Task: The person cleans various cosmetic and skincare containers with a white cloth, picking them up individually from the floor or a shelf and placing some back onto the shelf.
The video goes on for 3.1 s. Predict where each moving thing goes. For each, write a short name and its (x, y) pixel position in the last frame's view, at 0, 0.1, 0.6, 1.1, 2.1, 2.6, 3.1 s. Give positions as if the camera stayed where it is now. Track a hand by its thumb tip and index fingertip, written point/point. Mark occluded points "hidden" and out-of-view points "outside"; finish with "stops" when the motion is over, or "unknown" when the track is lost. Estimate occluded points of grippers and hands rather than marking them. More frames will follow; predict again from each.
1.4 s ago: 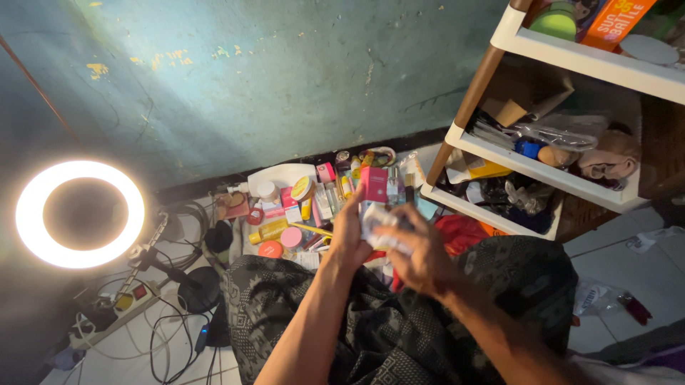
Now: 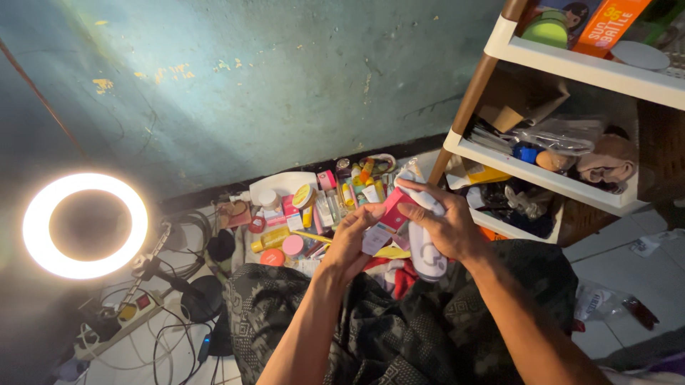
pink and white cosmetic box: (389, 220) (390, 221) (388, 214) (386, 194) stops
white patterned cloth: (426, 237) (425, 235) (432, 232) (401, 221) (402, 224) (404, 223) (400, 228)
left hand: (373, 209)/(386, 209) (380, 209)/(391, 211) (379, 205)/(393, 198) (373, 195)/(385, 182) (375, 196)/(389, 196) (366, 193)/(386, 193) (369, 194)/(389, 197)
right hand: (403, 208)/(400, 183) (404, 205)/(403, 185) (450, 186)/(432, 187) (389, 235)/(385, 214) (387, 241)/(384, 218) (395, 230)/(389, 206) (391, 243)/(382, 220)

